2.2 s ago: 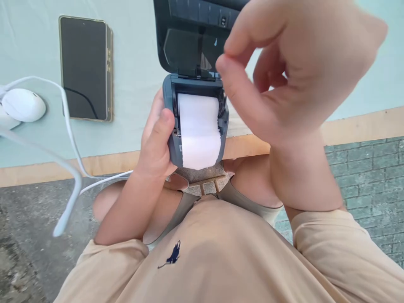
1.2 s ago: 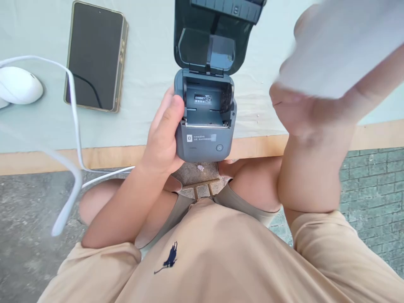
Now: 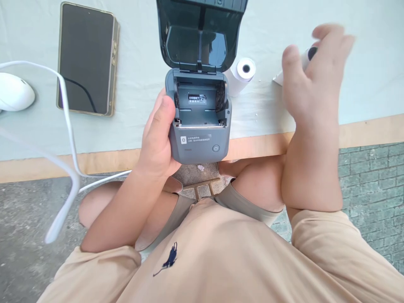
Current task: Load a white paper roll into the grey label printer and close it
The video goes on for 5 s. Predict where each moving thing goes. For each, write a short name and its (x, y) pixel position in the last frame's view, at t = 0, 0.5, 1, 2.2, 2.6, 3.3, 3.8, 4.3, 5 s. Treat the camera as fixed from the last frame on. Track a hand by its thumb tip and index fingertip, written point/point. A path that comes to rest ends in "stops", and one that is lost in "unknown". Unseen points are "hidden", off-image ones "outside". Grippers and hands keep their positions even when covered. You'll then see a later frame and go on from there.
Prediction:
grey label printer: (199, 105) (200, 106) (200, 110) (202, 110) (197, 110) (198, 119) (200, 117) (197, 116) (206, 116)
thin white paper roll with wide black core: (306, 59) (308, 40) (223, 81) (204, 117) (204, 129) (204, 154) (203, 142) (200, 143) (209, 115)
left hand: (165, 93)/(195, 87) (167, 92)/(193, 72) (184, 107)/(187, 82) (200, 137)/(185, 82) (199, 139)/(174, 77) (193, 130)/(185, 89) (159, 91)/(190, 85) (161, 95)/(186, 87) (185, 119)/(195, 87)
right hand: (292, 54)/(313, 31) (306, 62)/outside (229, 91)/(229, 68) unknown

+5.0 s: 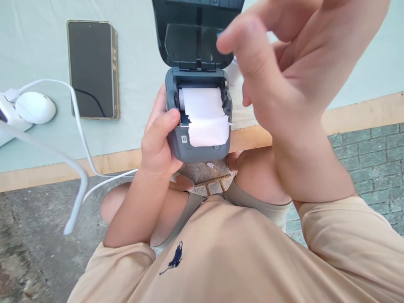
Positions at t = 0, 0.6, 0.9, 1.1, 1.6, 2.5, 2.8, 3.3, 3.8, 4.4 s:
white paper roll with narrow core: (233, 69) (233, 69) (233, 69) (233, 69) (233, 69) (273, 32) (217, 85) (198, 107) (205, 112) (206, 147)
thin white paper roll with wide black core: (201, 103) (223, 91) (278, 46) (318, 14) (290, 31) stops
left hand: (178, 110)/(185, 75) (181, 112)/(184, 72) (173, 104)/(185, 74) (171, 104)/(184, 75) (176, 101)/(188, 75) (177, 104)/(185, 76) (188, 111)/(187, 73) unknown
right hand: (238, 27)/(244, 25) (231, 104)/(224, 73) unknown

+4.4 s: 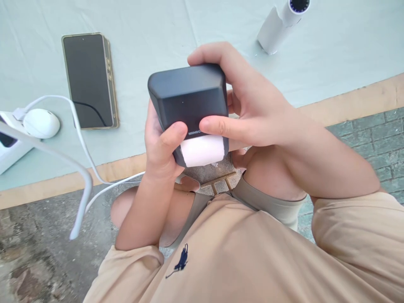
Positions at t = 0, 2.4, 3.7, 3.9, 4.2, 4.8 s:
grey label printer: (191, 111) (187, 103) (186, 93) (193, 98) (190, 95) (195, 97)
white paper roll with narrow core: (202, 149) (248, 40) hidden hidden (235, 89) (235, 89)
thin white paper roll with wide black core: (285, 21) (285, 21) hidden hidden hidden (186, 104)
left hand: (182, 116)/(179, 90) (140, 94)/(173, 69) (159, 98)/(183, 82) (172, 104)/(186, 90) (169, 102)/(188, 87) (202, 130)/(181, 85)
right hand: (203, 121)/(190, 68) (232, 82)/(229, 36) unknown

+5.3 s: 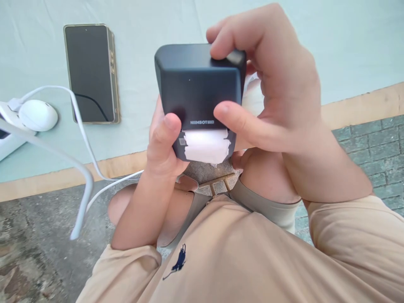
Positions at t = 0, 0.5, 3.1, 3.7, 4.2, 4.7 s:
grey label printer: (201, 101) (203, 102) (204, 94) (204, 94) (202, 93) (205, 93)
white paper roll with narrow core: (251, 67) (251, 67) (251, 67) (251, 67) (254, 51) (262, 31)
thin white paper roll with wide black core: (206, 145) (208, 146) (314, 22) stops
right hand: (226, 100)/(216, 61) (226, 107)/(210, 69) (290, 35)/(295, 14) (307, 33)/outside (245, 76)/outside (277, 64)/(252, 41)

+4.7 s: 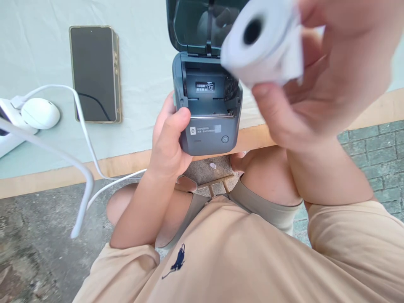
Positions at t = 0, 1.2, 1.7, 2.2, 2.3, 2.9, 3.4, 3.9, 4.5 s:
grey label printer: (207, 96) (203, 97) (202, 95) (214, 98) (215, 96) (212, 100) (205, 100) (204, 102) (201, 105)
white paper roll with narrow core: (262, 40) (201, 99) (204, 99) (216, 108) (217, 109) (216, 132) (214, 141) (210, 143) (202, 147)
left hand: (183, 98)/(199, 89) (183, 104)/(196, 89) (195, 116)/(192, 90) (216, 143)/(177, 70) (217, 146)/(178, 70) (217, 151)/(182, 67) (187, 121)/(186, 75) (157, 91)/(205, 80) (161, 95)/(196, 88)
right hand: (276, 71)/(253, 48) (211, 135)/(208, 120) (214, 124)/(216, 62) (275, 44)/outside (261, 55)/outside (233, 108)/(221, 87) (230, 108)/(214, 40) (239, 99)/(210, 43) (233, 133)/(213, 25)

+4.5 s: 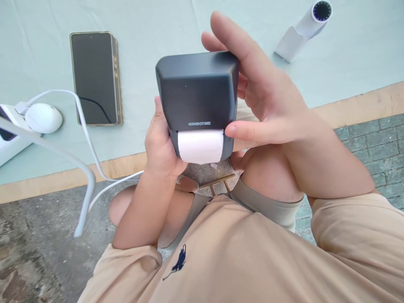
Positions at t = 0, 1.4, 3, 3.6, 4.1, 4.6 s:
grey label printer: (198, 104) (209, 100) (207, 99) (211, 99) (212, 102) (202, 101)
white paper roll with narrow core: (200, 146) hidden hidden hidden hidden (273, 45)
thin white paper roll with wide black core: (308, 28) hidden hidden (215, 97) (215, 92) (201, 96)
left hand: (159, 96)/(193, 89) (179, 102)/(197, 82) (180, 99)/(194, 75) (197, 107)/(201, 82) (200, 111)/(205, 84) (181, 100)/(195, 80)

